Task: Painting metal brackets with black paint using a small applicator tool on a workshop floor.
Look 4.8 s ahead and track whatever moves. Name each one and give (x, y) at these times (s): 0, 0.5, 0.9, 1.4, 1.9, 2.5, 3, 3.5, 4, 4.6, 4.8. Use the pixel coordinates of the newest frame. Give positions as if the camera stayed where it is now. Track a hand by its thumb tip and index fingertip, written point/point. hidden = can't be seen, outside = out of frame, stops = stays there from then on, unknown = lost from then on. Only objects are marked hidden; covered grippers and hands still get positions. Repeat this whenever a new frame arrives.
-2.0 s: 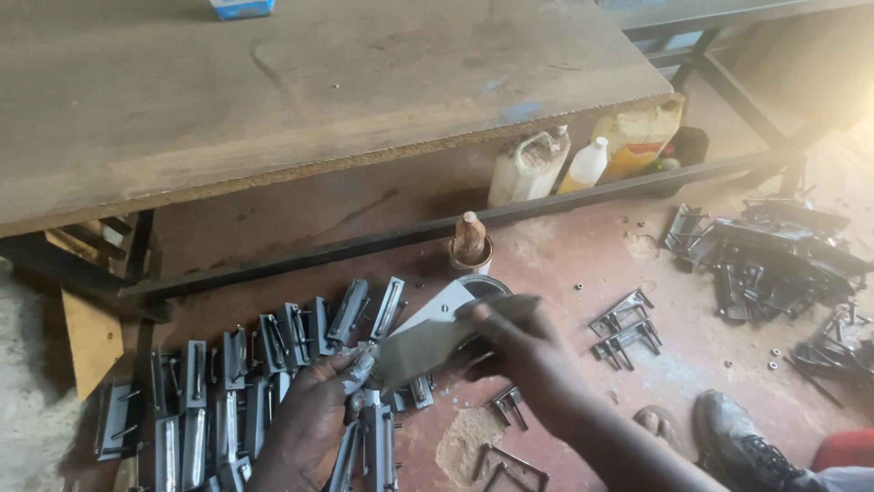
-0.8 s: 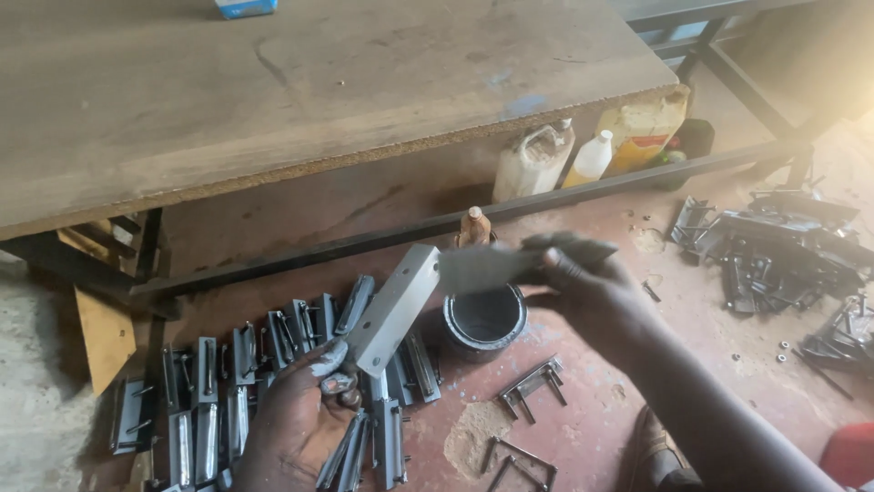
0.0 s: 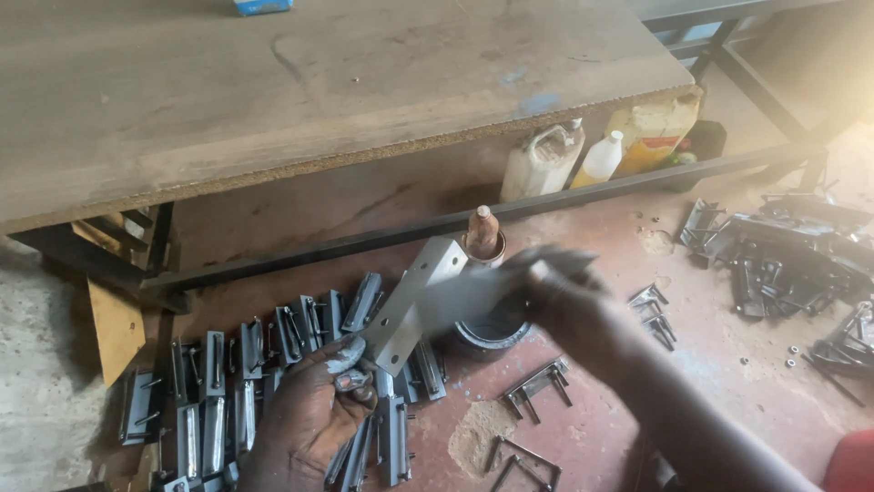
paintbrush: (503, 283) (578, 237) (538, 324) hidden hidden (609, 383) (554, 343) (507, 325) (497, 343) (480, 350) (477, 347)
metal angle bracket with holes: (412, 303) (426, 319) (413, 342) (407, 324) (406, 318) (415, 341) (430, 341) (419, 350) (423, 346) (427, 355) (427, 355)
square steel U-bolt: (523, 473) (523, 473) (523, 473) (523, 473) (506, 456) (501, 354) (433, 337) (382, 379) (377, 396) stops
left hand: (360, 353)/(364, 334) (372, 361)/(384, 346) (358, 370)/(368, 358) (360, 342)/(374, 339) (360, 340)/(373, 333) (364, 367)/(370, 345) (375, 363)/(388, 337) (369, 367)/(383, 343) (372, 354)/(392, 347) (389, 357)/(403, 351) (389, 356)/(406, 352)
right hand: (532, 279)/(516, 269) (585, 222)/(575, 229) (525, 293)/(515, 292) (526, 436)/(536, 450) (524, 487)/(526, 480) (551, 327)/(544, 332) (499, 291)/(500, 305) (469, 327)/(478, 326) (468, 352)/(478, 352) (444, 369)/(456, 332) (441, 368)/(455, 336)

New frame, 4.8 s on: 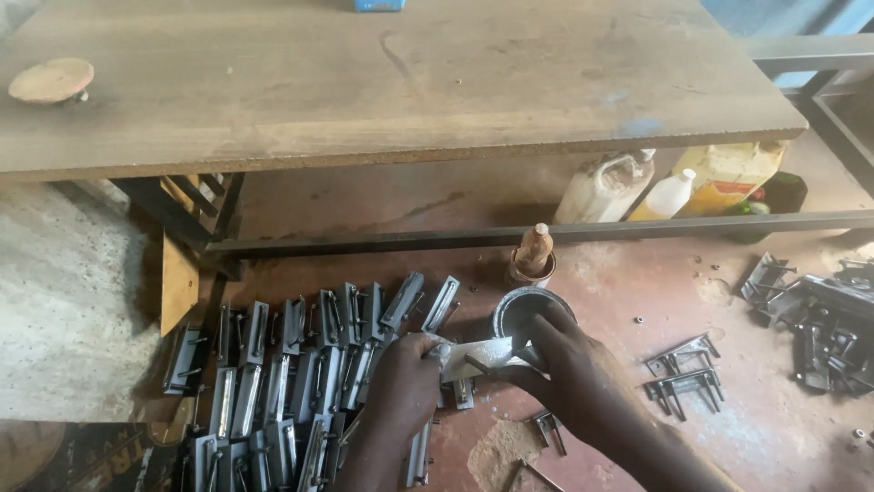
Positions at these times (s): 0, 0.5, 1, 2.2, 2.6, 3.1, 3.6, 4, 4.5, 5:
paintbrush: (533, 357) (527, 355) (526, 357) (492, 431) (550, 427) (518, 433) (512, 442) (547, 399) (491, 383) (524, 375)
metal angle bracket with holes: (478, 357) (480, 362) (482, 365) (493, 373) (512, 352) (491, 338) (478, 349) (430, 411) (443, 429) (443, 427)
left hand: (441, 351)/(456, 351) (447, 352)/(458, 354) (451, 351)/(465, 369) (480, 404)/(496, 407) (453, 362)/(445, 350) (474, 334)/(500, 397) (490, 353)/(494, 390) (434, 397)/(400, 420) (460, 407)/(406, 436) (448, 405)/(403, 424)
right hand: (494, 371)/(511, 342) (506, 369)/(521, 349) (497, 361)/(523, 353) (510, 396)/(523, 402) (524, 369)/(508, 375) (493, 371)/(481, 374) (478, 392)/(477, 388) (538, 339)/(532, 380) (511, 380)/(498, 373) (519, 374)/(516, 380)

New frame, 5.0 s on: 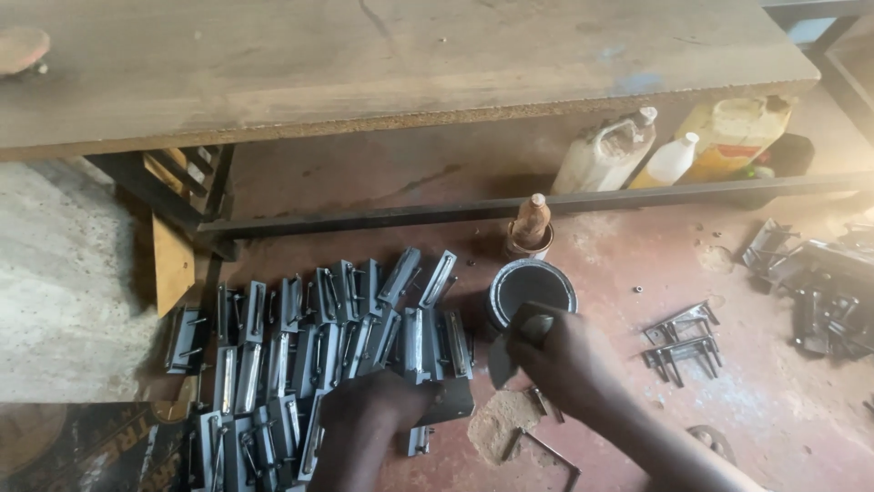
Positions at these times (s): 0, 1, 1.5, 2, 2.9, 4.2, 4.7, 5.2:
paintbrush: (516, 348) (548, 284) (534, 301) (508, 324) (531, 317) hidden hidden (600, 393)
metal angle bracket with holes: (437, 402) (408, 290) (408, 284) (379, 276) (386, 281) hidden (426, 357) (424, 326)
square steel U-bolt: (545, 451) (545, 451) (545, 451) (545, 451) (545, 451) hidden (535, 450) (543, 320)
left hand: (441, 381)/(397, 400) (435, 344)/(357, 284) (428, 342)/(356, 280) (418, 338)/(347, 278) (421, 335)/(350, 276) unknown
right hand: (511, 347)/(508, 354) (575, 255)/(574, 284) (564, 274)/(564, 295) (542, 306)/(533, 311) (559, 298)/(556, 309) (554, 436)/(559, 457) (538, 450)/(536, 440) (554, 343)/(550, 355)

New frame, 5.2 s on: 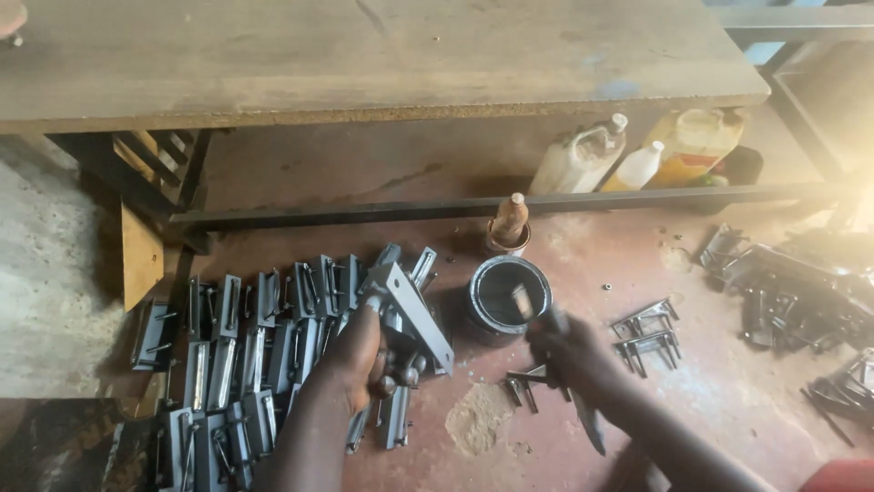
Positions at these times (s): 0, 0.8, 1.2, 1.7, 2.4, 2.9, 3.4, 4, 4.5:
paintbrush: (576, 383) (554, 374) (547, 378) (557, 367) (577, 359) (515, 332) (517, 333) (570, 371) (588, 378)
metal angle bracket with holes: (414, 314) (455, 316) (450, 322) (457, 321) (470, 315) (468, 322) (477, 322) (472, 381) (465, 388)
square steel U-bolt: (526, 312) (502, 314) (486, 325) (484, 320) (498, 312) (468, 324) (480, 312) (466, 413) hidden
left hand: (384, 281)/(421, 341) (424, 291)/(473, 348) (423, 289)/(461, 351) (424, 295)/(470, 354) (448, 295)/(496, 342) (446, 327)/(497, 359) (438, 322)/(492, 362) (455, 345)/(444, 375) (471, 397)/(448, 327)
right hand: (534, 336)/(530, 348) (508, 315)/(520, 344) (495, 321)/(512, 347) (494, 318)/(499, 299) (509, 321)/(502, 279) (470, 365)/(485, 304) (493, 358)/(494, 331) (490, 382)/(466, 353) (501, 397)/(473, 343)

